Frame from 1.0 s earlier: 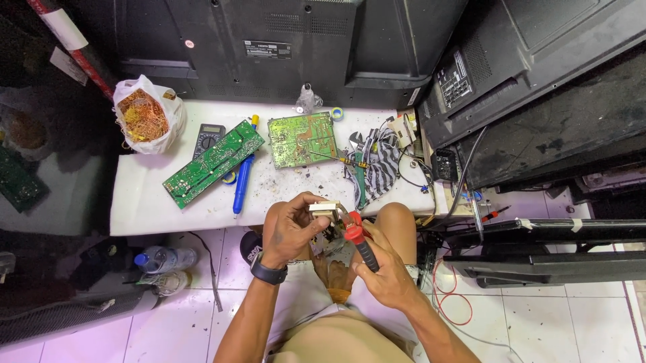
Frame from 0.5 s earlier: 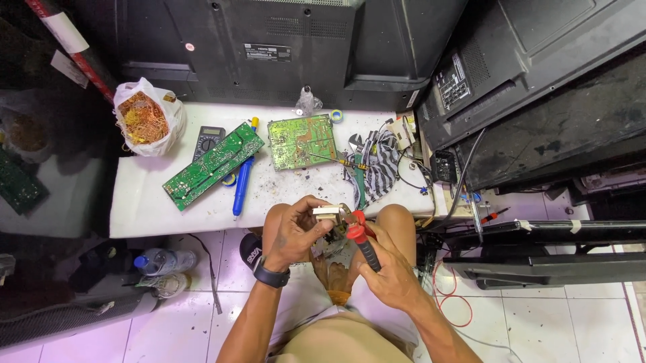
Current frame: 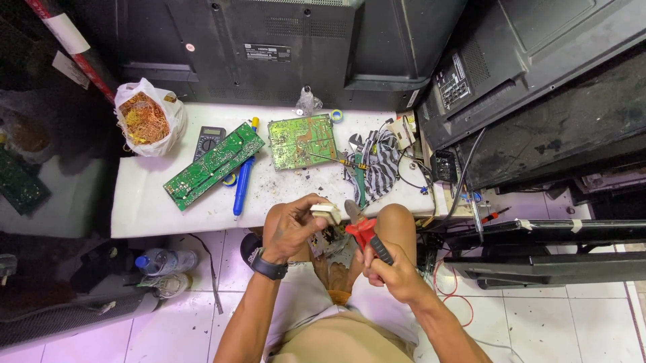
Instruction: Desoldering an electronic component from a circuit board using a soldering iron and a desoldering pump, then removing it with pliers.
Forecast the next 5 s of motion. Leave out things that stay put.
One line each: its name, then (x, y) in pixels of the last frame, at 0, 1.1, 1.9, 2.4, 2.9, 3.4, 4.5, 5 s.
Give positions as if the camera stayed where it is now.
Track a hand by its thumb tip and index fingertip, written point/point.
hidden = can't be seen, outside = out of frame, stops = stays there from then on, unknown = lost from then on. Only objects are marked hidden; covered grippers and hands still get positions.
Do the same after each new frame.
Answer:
red and black cutting pliers: (365, 233) (365, 226) (371, 227) (376, 211) (364, 222) (364, 225) (367, 234) (365, 235)
left hand: (326, 221)/(329, 207) (314, 196)/(331, 246) (325, 208)/(330, 229) (308, 195)/(333, 214) (310, 198)/(340, 190) (312, 199)/(335, 203) (341, 225)/(331, 212) (314, 198)/(340, 199)
right hand: (365, 261)/(371, 268) (379, 253)/(370, 233) (390, 251)/(381, 231) (388, 221)/(387, 218) (370, 246)/(361, 227) (376, 257)/(359, 222) (384, 259)/(374, 253) (376, 263)/(357, 246)

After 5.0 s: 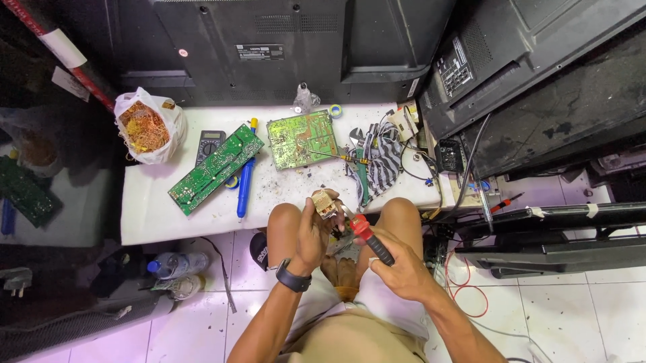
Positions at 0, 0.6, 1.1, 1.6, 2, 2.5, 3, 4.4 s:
red and black cutting pliers: (364, 233) (366, 223) (360, 223) (363, 222) (359, 225) stops
small cream electronic component: (324, 204) (322, 200) (326, 204) (311, 198) (315, 196) (319, 204) (321, 209) (321, 203)
left hand: (310, 199)/(337, 198) (312, 202)/(327, 184) (322, 207)/(333, 197) (295, 196)/(320, 193) (300, 195)/(319, 185) (319, 213)/(317, 198) (320, 219)/(322, 205) (327, 212)/(320, 189)
right hand: (376, 262)/(357, 245) (378, 257)/(364, 222) (382, 255)/(363, 226) (374, 249)/(368, 240) (363, 255)/(352, 233) (360, 251)/(352, 223) (368, 253)/(369, 246) (365, 253)/(354, 223)

